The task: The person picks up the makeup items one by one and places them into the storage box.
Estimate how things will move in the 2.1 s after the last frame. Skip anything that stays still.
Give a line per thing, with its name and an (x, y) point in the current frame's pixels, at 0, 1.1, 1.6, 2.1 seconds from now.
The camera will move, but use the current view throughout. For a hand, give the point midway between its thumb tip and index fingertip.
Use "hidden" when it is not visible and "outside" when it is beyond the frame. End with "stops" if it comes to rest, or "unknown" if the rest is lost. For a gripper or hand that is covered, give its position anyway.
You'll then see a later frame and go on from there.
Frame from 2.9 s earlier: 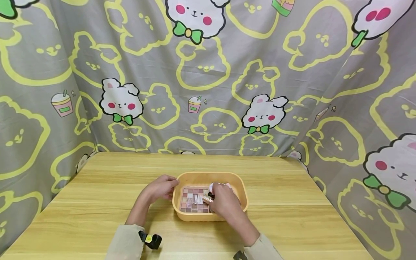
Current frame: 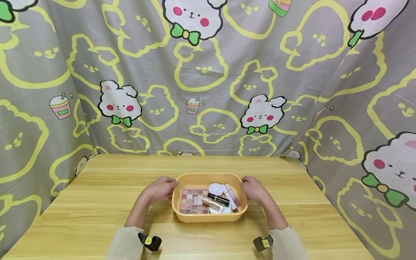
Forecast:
left hand: (179, 185) (175, 183) (163, 175) (158, 172)

